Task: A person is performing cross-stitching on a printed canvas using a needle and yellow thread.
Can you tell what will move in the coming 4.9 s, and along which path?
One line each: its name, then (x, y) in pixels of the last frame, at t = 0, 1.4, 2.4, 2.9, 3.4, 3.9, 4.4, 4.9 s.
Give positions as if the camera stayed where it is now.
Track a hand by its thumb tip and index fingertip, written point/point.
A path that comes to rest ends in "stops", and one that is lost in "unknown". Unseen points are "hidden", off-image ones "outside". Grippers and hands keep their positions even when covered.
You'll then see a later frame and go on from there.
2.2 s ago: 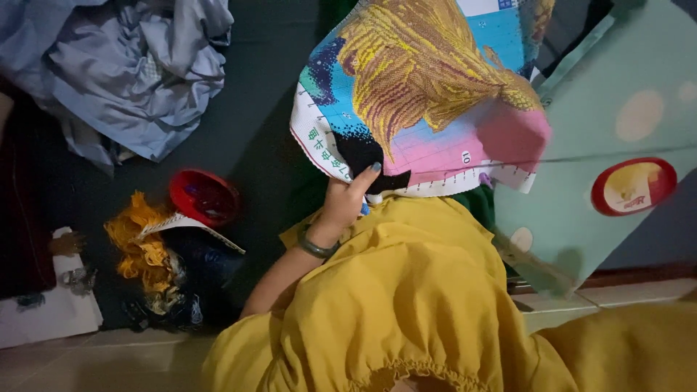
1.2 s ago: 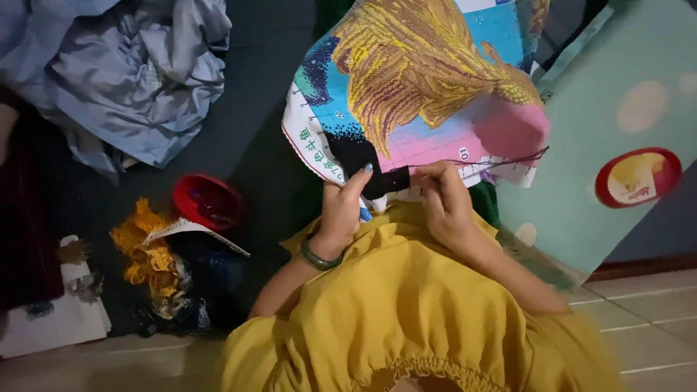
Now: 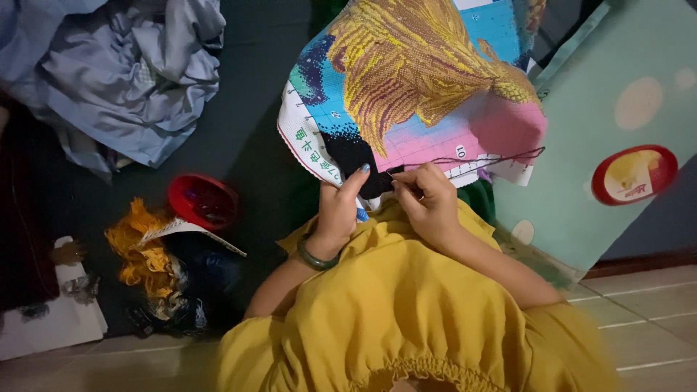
left hand: (365, 174)/(354, 157) (367, 179)/(355, 163) (368, 177)/(358, 162) (370, 176)/(361, 167) stops

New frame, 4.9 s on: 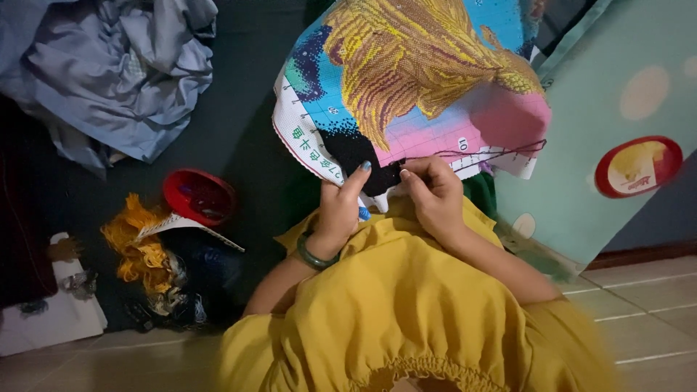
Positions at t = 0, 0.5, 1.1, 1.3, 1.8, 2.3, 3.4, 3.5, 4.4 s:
needle with dark thread: (399, 167) (396, 160) (370, 147) (398, 131) (392, 162) (411, 151) (387, 158) (387, 161) (412, 159)
left hand: (370, 173)/(360, 165) (367, 164)/(359, 157) (381, 171)/(371, 152) (380, 157)/(365, 134) (382, 153)/(368, 132) (377, 153)/(364, 137) (377, 155)/(364, 137) (378, 159)/(363, 140) (379, 181)/(366, 158)
right hand: (402, 176)/(399, 171) (403, 163)/(398, 154) (360, 152)/(362, 146) (398, 124)/(391, 113) (394, 166)/(387, 162) (419, 148)/(412, 148) (383, 173)/(388, 151) (388, 164)/(389, 161) (414, 165)/(410, 156)

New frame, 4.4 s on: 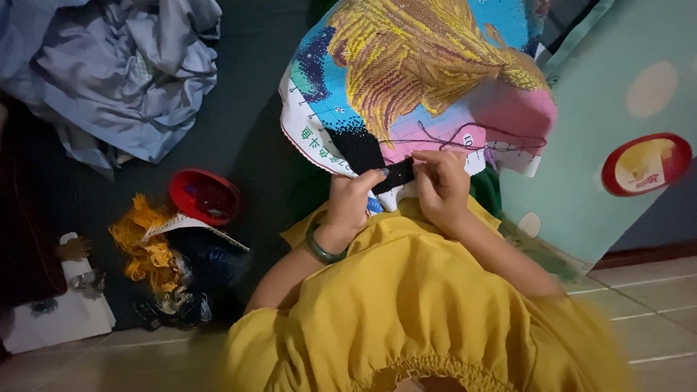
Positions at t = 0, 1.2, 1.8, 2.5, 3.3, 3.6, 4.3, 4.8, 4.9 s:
needle with dark thread: (414, 160) (400, 171) (405, 186) (394, 193) (410, 189) (397, 184) stops
left hand: (381, 182)/(368, 160) (389, 180)/(370, 157) (383, 179)/(374, 175) (392, 184)/(378, 159) (386, 176)/(372, 151) stops
right hand: (416, 166)/(412, 157) (398, 174)/(402, 170) (399, 188)/(399, 164) (393, 192)/(388, 180) (427, 194)/(411, 193) (412, 195)/(400, 183) (405, 190)/(402, 180) stops

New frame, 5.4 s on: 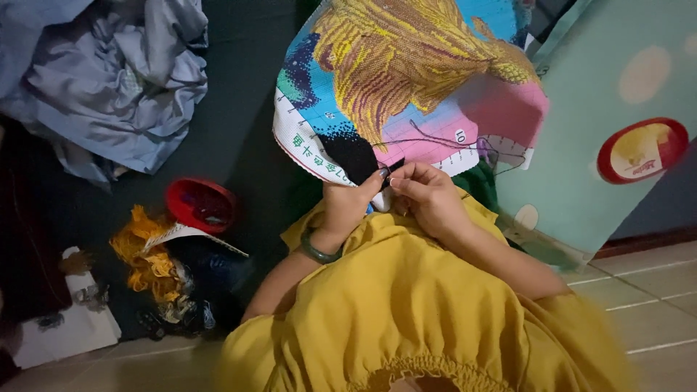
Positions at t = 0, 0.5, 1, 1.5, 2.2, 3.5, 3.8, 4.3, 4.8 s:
needle with dark thread: (390, 177) (389, 177) (389, 178) (388, 177) (389, 173) (401, 151) (391, 146) (418, 164) (386, 165)
right hand: (394, 183)/(394, 178) (391, 184)/(392, 181) (392, 183)/(391, 179) (391, 182)/(391, 180) (387, 178)/(389, 176) (401, 148)/(398, 133) (389, 143)/(397, 143) (411, 197)/(429, 190) (387, 163)/(385, 167)

